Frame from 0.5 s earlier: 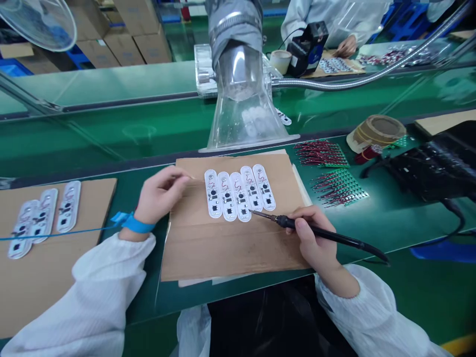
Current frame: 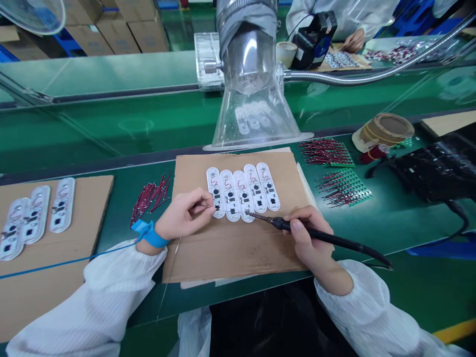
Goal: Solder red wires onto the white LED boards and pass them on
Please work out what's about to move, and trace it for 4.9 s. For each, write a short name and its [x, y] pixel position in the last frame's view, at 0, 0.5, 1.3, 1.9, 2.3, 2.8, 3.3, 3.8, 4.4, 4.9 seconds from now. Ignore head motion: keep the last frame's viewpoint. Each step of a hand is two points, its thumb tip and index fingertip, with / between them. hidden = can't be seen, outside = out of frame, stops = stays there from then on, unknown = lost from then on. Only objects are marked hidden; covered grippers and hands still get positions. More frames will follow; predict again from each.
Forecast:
black soldering iron: [302, 229] [306, 232] [302, 234] [293, 229] [291, 230] [290, 231] [288, 231] [288, 231] [289, 230] [293, 228]
right hand: [289, 219]/[285, 221] [292, 219]/[289, 223] [287, 223]/[285, 228] [277, 219]/[276, 224] [276, 219]/[275, 226] [275, 220]/[273, 226] [273, 219]/[272, 226] [273, 219]/[272, 227] [273, 220]/[272, 226] [279, 219]/[277, 223]

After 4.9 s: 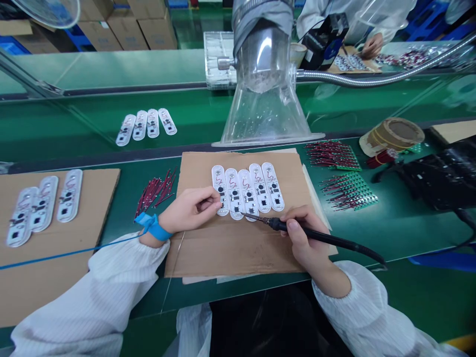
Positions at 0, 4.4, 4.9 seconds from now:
left hand: [218, 203]/[215, 209] [47, 147]/[36, 155] [62, 133]/[48, 129]

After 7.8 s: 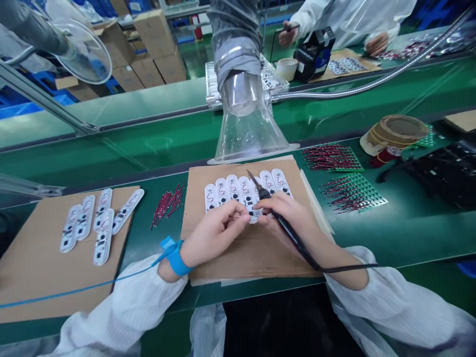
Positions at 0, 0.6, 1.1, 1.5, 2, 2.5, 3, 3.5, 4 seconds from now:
black soldering iron: [281, 220] [265, 202] [269, 203] [266, 204] [267, 204] [263, 205] [263, 205] [262, 206] [256, 210]
thin solder wire: [244, 212] [185, 198] [186, 199] [186, 199] [182, 197] [185, 198] [187, 199] [178, 200] [181, 199]
left hand: [246, 216]/[241, 223] [181, 196]/[179, 203] [182, 198]/[179, 206] [183, 198]/[180, 206] [178, 196]/[176, 203] [180, 197]/[178, 205] [183, 198]/[181, 207] [174, 197]/[172, 205] [176, 197]/[174, 206]
right hand: [260, 214]/[256, 215] [246, 198]/[246, 189] [253, 199]/[256, 201] [249, 201]/[252, 202] [252, 201]/[253, 201] [246, 203]/[248, 204] [247, 203]/[248, 204] [245, 203]/[249, 204] [235, 209]/[240, 210]

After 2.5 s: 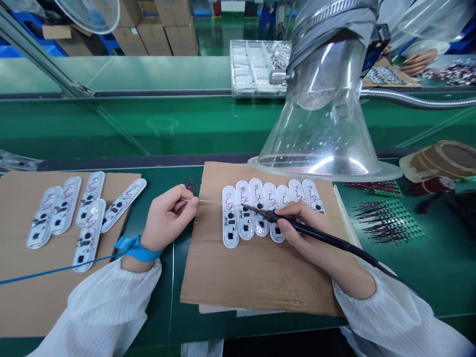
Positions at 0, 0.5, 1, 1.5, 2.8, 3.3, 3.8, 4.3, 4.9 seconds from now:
black soldering iron: [299, 226] [298, 226] [303, 230] [291, 232] [286, 231] [359, 229] [355, 259] [350, 267] [345, 266]
thin solder wire: [199, 200] [202, 202] [192, 203] [195, 202] [195, 203] [211, 212] [244, 216] [240, 222] [242, 223]
left hand: [194, 198]/[191, 209] [196, 200]/[193, 211] [187, 198]/[184, 209] [190, 199]/[186, 210] [189, 201]/[185, 211] [210, 208]/[204, 219] [240, 218]/[242, 226] [236, 222]/[238, 226] [239, 224]/[239, 226]
right hand: [276, 218]/[277, 220] [277, 218]/[278, 220] [281, 222]/[280, 221] [264, 226]/[266, 225] [259, 230]/[256, 219] [341, 222]/[333, 209] [330, 250]/[328, 240] [325, 253]/[324, 251] [319, 253]/[316, 249]

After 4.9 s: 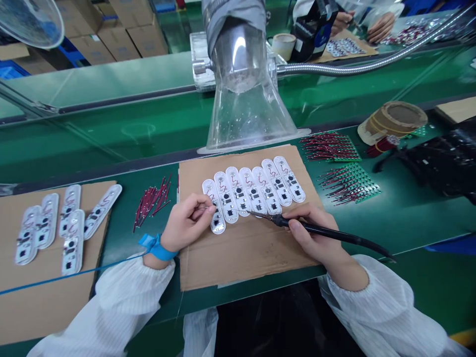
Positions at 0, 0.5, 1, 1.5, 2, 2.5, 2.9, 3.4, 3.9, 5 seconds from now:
black soldering iron: [306, 226] [307, 226] [302, 227] [336, 230] [326, 234] [325, 233] [322, 235] [319, 235] [302, 233] [291, 234]
thin solder wire: [214, 206] [214, 207] [215, 208] [239, 205] [242, 208] [241, 207] [240, 208] [241, 209] [201, 210] [215, 213]
left hand: [212, 208]/[211, 209] [211, 208]/[212, 210] [213, 208]/[212, 210] [235, 205]/[237, 212] [238, 206]/[240, 212] [238, 206]/[239, 213] [237, 207]/[239, 213] [238, 208]/[239, 215] [197, 209]/[193, 212] [213, 214]/[213, 217]
right hand: [285, 220]/[283, 218] [285, 220]/[283, 217] [280, 224]/[278, 219] [326, 222]/[318, 222] [309, 223]/[305, 225] [305, 223]/[301, 225] [305, 227]/[300, 225] [303, 230]/[297, 226] [284, 225]/[279, 222] [274, 224]/[272, 226]

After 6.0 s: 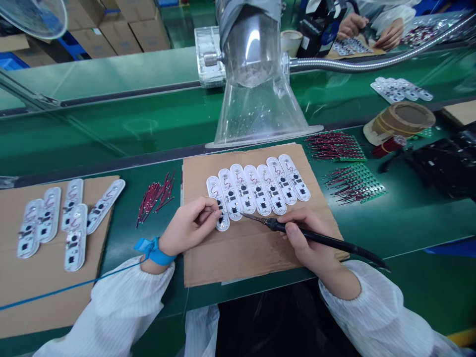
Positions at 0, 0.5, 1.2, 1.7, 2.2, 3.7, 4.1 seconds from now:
black soldering iron: [299, 232] [299, 233] [308, 229] [303, 232] [298, 232] [294, 232] [294, 231]
right hand: [282, 223]/[279, 222] [281, 223]/[279, 222] [295, 220]/[289, 217] [287, 224]/[283, 222] [281, 224]/[277, 223] [276, 224]/[272, 223] [276, 225]/[273, 222]

